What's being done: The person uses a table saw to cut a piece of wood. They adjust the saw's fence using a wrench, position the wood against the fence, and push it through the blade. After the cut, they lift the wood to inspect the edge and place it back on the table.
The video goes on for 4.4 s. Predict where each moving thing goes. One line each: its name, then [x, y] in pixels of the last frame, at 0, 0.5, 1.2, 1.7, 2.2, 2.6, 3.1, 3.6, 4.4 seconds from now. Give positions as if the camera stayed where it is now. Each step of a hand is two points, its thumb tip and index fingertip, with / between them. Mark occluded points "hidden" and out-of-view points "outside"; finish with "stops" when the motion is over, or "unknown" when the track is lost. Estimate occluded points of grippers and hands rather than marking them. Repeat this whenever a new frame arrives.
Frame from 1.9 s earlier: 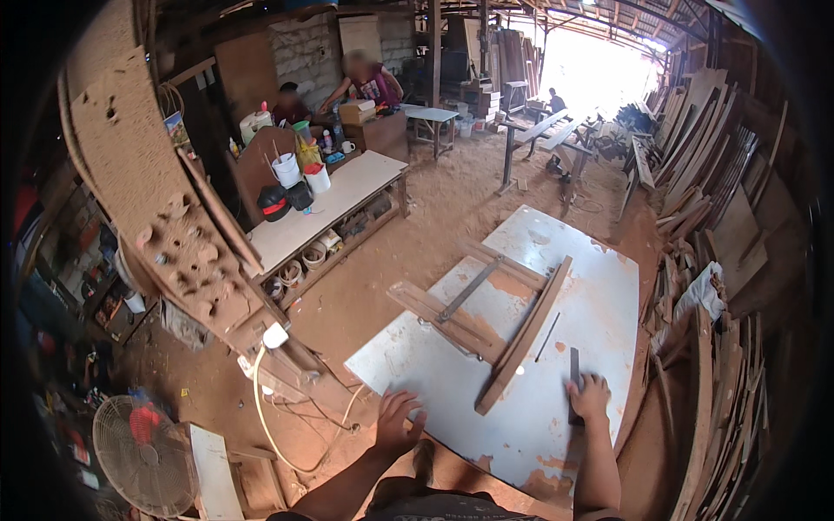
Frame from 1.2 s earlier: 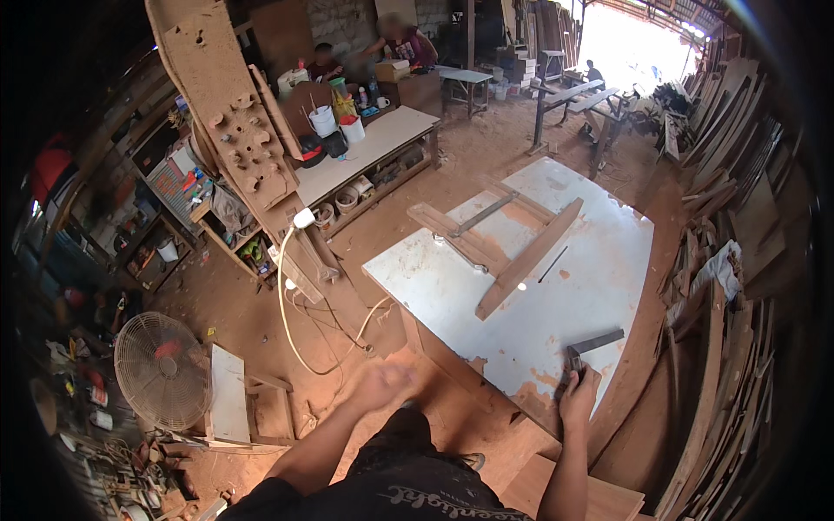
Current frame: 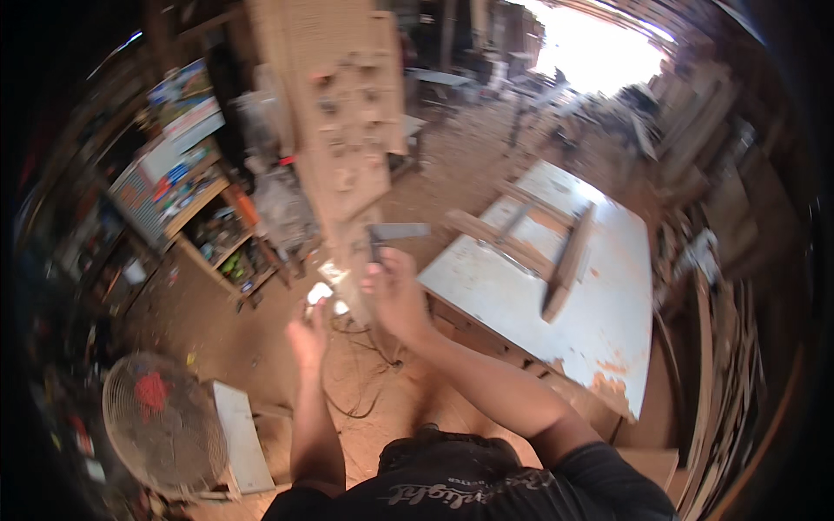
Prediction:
large plywood panel: [645, 469] [645, 469] [645, 469] [645, 469] [645, 469] [693, 497] [684, 495] [636, 496] [704, 442]
left hand: [320, 300]/[306, 298] [316, 297]/[309, 292] [411, 355]/[402, 342] [511, 416]/[514, 410] [445, 437]/[444, 424] [533, 469]/[525, 462] [614, 489]/[606, 475] [608, 451]/[603, 446] [715, 419]/[719, 391]
right hand: [372, 268]/[382, 253] [413, 351]/[415, 338] [526, 494]/[523, 495] outside outside outside [603, 520]/outside outside [600, 509]/[577, 503]

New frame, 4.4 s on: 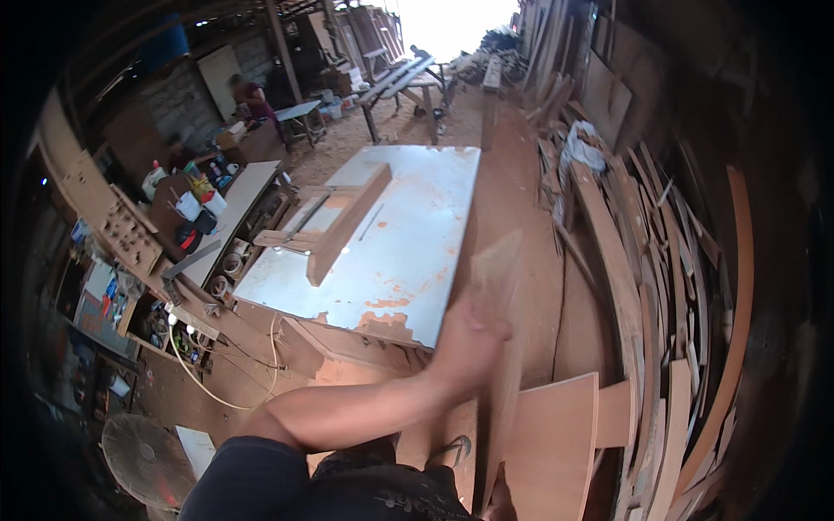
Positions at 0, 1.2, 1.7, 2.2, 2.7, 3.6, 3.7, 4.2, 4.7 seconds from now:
large plywood panel: [498, 365] [420, 409] [412, 375] [427, 361] [431, 353] [442, 318] [445, 312] [457, 287] [443, 277]
left hand: [507, 326]/[503, 286] [270, 479]/[280, 464] [268, 434]/[264, 426] [360, 324]/[342, 300] [367, 307]/[348, 287] [384, 272]/[367, 257] [390, 267]/[372, 252] [402, 245]/[386, 231] [393, 294]/[372, 273]
right hand: [505, 459]/[483, 456] [555, 478]/[575, 454] [520, 441]/[546, 411] [528, 424]/[555, 396] [528, 403]/[555, 379] [536, 350]/[559, 333] [539, 344]/[560, 331] [545, 305]/[554, 314] [536, 290]/[540, 297]

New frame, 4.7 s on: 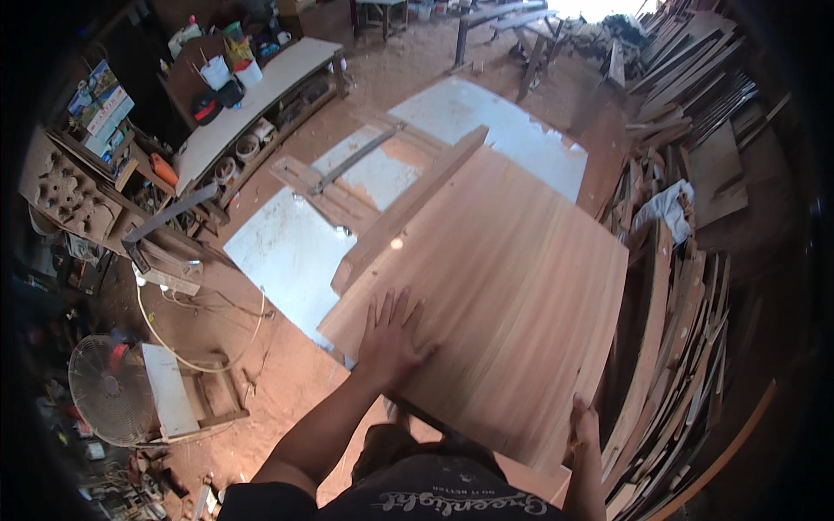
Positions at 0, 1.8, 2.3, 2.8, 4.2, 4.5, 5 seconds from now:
large plywood panel: [489, 300] [567, 226] [604, 280] [643, 158] [475, 262] [469, 263] [451, 259]
thin wood veneer strip: hidden hidden hidden hidden [499, 305] [510, 298] [600, 228]
left hand: [437, 342]/[419, 298] [534, 289]/[533, 244] [572, 359]/[595, 343] [584, 271]/[579, 233] [394, 352]/[355, 326] [402, 362]/[373, 341] [365, 352]/[345, 333]
right hand: [578, 395]/[574, 391] [622, 286]/[624, 289] [685, 340]/[680, 337] [556, 306]/[539, 311] [533, 361]/[544, 358] [541, 362]/[550, 359] [614, 321]/[619, 311]

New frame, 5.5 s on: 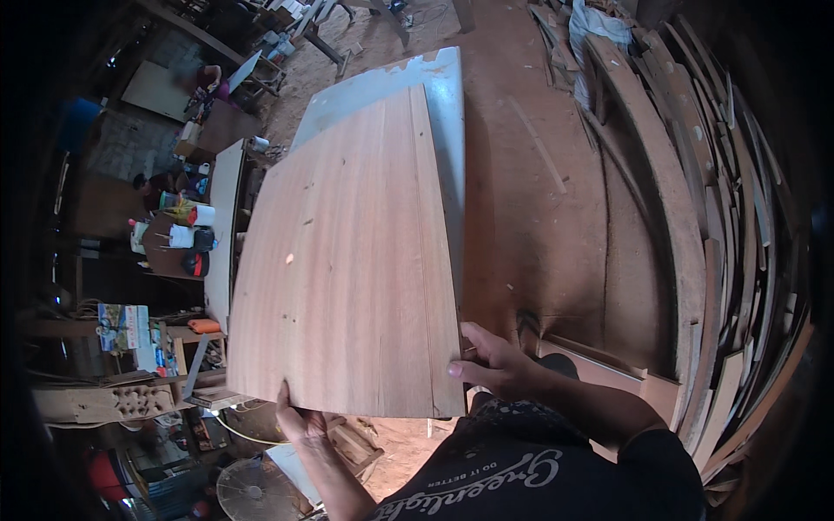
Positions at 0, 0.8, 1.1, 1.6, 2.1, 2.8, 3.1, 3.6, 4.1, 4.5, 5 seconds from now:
metal try square: [194, 371] [194, 371] [194, 371] [194, 371] [194, 371] [194, 371] [194, 371] [194, 371] [203, 360] [193, 386] [271, 356]
large plywood panel: [349, 260] [357, 269] [364, 271] [366, 268] [370, 277] [364, 260] [359, 258] [344, 276] [350, 261] [330, 282] [313, 261]
left hand: [280, 382]/[291, 369] [302, 385]/[313, 371] [306, 386]/[315, 374] [315, 387]/[324, 377] [316, 388]/[323, 378] [315, 387]/[323, 376] [328, 382]/[335, 373] [275, 412]/[290, 417] [212, 382]/[200, 387] [208, 403]/[198, 406] [305, 391]/[295, 394]
right hand: [452, 367]/[445, 349] [456, 384]/[454, 343] [468, 382]/[460, 340] [464, 363]/[473, 342] [478, 358]/[478, 335] [472, 350]/[474, 351] [487, 341]/[488, 342] [512, 312]/[513, 316] [518, 307]/[518, 303] [492, 327]/[492, 311] [416, 334]/[416, 316]

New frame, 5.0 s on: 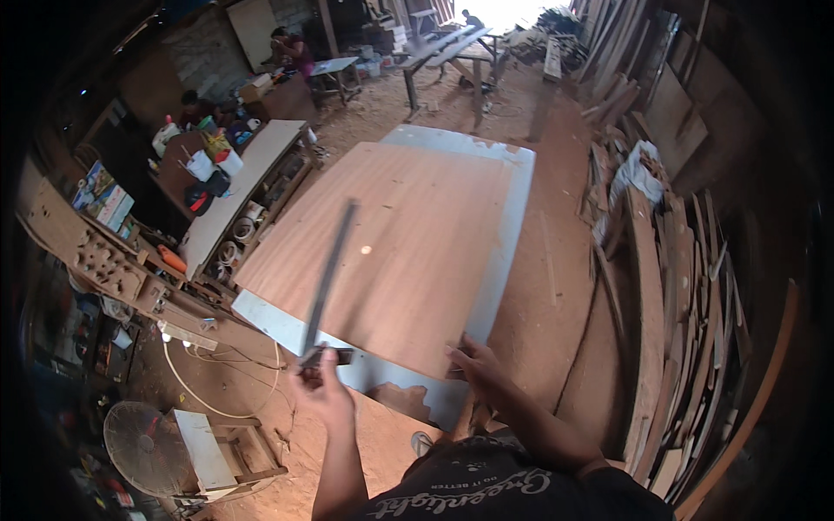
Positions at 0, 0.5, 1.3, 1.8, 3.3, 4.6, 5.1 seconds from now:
metal try square: [322, 302] [461, 392] [515, 298] [513, 297] [184, 306] [177, 280] [177, 280]
large plywood panel: [391, 247] [395, 255] [395, 256] [402, 255] [355, 253] [425, 280] [438, 337]
left hand: [326, 355]/[311, 354] [446, 416]/[438, 405] [421, 363]/[418, 365] [421, 362]/[417, 363] [179, 338]/[174, 330] [298, 327]/[305, 320] [338, 419]/[325, 398]
right hand: [448, 348]/[445, 337] [460, 355]/[449, 356] [512, 304]/[511, 286] [509, 304]/[509, 287] [421, 357]/[415, 364] [528, 372]/[517, 374] [563, 435]/[548, 442]

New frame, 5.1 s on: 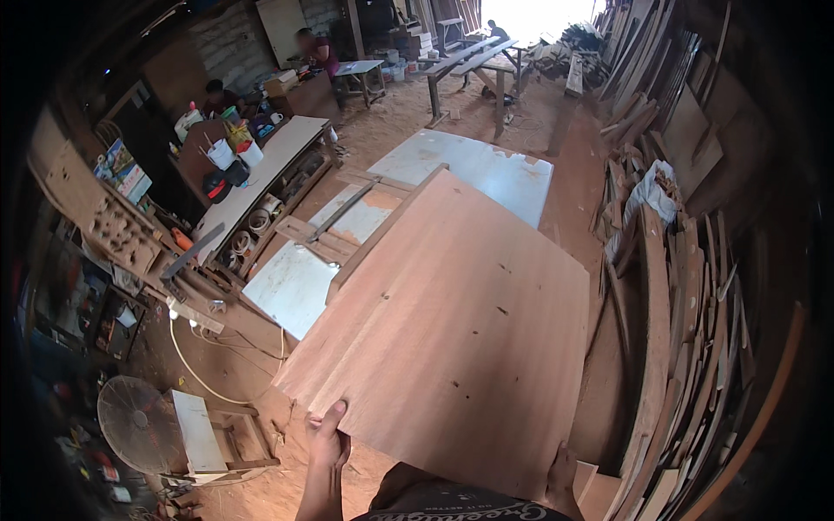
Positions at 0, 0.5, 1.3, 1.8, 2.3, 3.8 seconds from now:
large plywood panel: [450, 332] [436, 429] [414, 421] [415, 414] [432, 379] [480, 288]
left hand: [342, 406]/[331, 384] [319, 482]/[319, 480] [302, 443]/[275, 417] [389, 378]/[373, 338] [407, 348]/[390, 312] [441, 313]/[423, 280]
right hand: [565, 442]/[549, 449] [557, 516]/[549, 516] outside/[537, 509] [511, 518]/[542, 497] [530, 483]/[559, 463] [580, 359]/[588, 362]

